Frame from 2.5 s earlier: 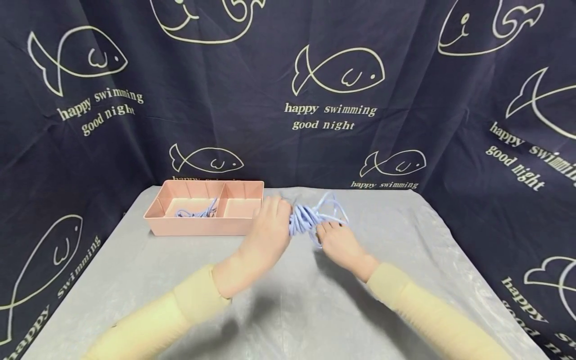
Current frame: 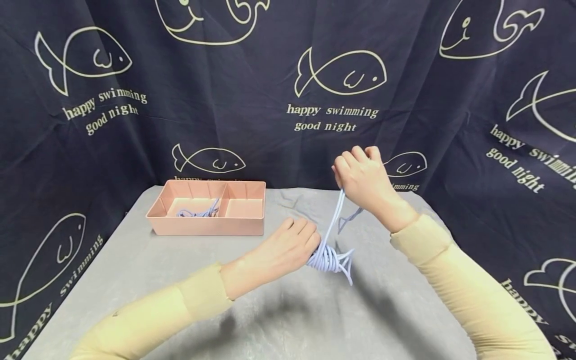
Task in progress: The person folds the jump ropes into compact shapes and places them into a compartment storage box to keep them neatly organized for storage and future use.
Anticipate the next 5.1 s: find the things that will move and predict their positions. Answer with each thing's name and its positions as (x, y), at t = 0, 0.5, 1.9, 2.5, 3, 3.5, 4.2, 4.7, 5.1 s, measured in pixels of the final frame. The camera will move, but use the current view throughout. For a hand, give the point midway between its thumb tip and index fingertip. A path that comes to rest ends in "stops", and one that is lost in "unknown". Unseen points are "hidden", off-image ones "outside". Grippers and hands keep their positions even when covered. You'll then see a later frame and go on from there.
light blue jump rope: (321, 258) (315, 253) (274, 196) (289, 212) (316, 236) (338, 268) (331, 268) (315, 227) (295, 210)
left hand: (315, 240) (308, 236) (268, 199) (277, 208) (309, 226) (332, 248) (324, 248) (313, 229) (291, 214)
right hand: (346, 165) (326, 204) (327, 263) (333, 228) (335, 195) (334, 176) (326, 210) unknown

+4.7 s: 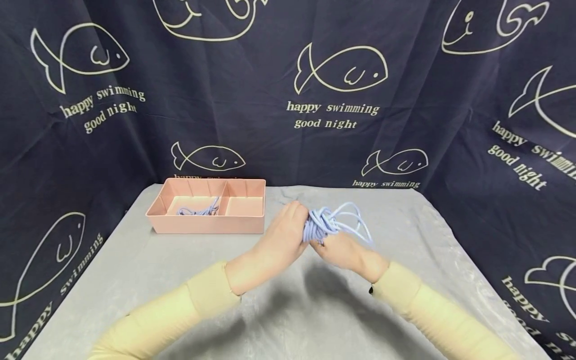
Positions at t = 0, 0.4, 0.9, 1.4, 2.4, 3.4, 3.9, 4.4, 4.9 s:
light blue jump rope: (315, 226) (296, 208) (285, 206) (294, 218) (315, 252) (307, 218) (307, 217) (308, 218) (307, 222)
left hand: (313, 227) (291, 212) (275, 205) (284, 210) (310, 233) (302, 218) stops

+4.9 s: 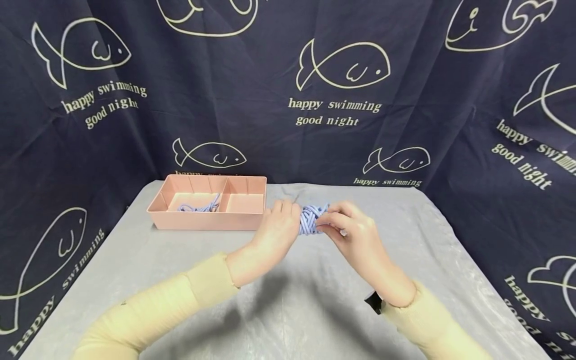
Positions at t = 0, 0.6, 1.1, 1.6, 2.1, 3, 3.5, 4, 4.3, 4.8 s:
right hand: (324, 226) (328, 224) (326, 217) (340, 214) (342, 216) (337, 221) (335, 223) (333, 226) (337, 219) (341, 219)

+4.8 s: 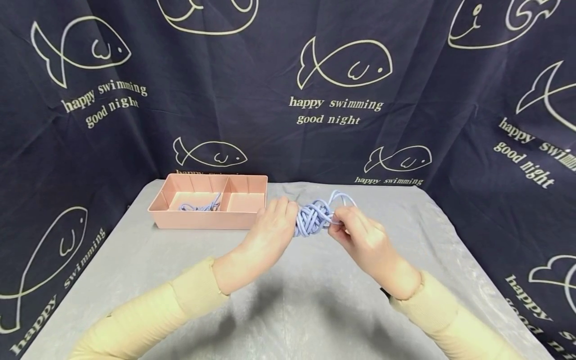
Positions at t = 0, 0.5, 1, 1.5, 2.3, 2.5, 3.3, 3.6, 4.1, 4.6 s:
light blue jump rope: (308, 219) (306, 215) (309, 220) (309, 224) (297, 208) (283, 198) (249, 188) (244, 191) (247, 188) (250, 188)
left hand: (295, 216) (292, 213) (296, 217) (292, 220) (283, 221) (270, 211) (241, 199) (239, 200) (247, 193) (250, 196)
right hand: (343, 219) (335, 218) (341, 228) (344, 232) (348, 213) (350, 212) (359, 217) (358, 220) (356, 221) (352, 220)

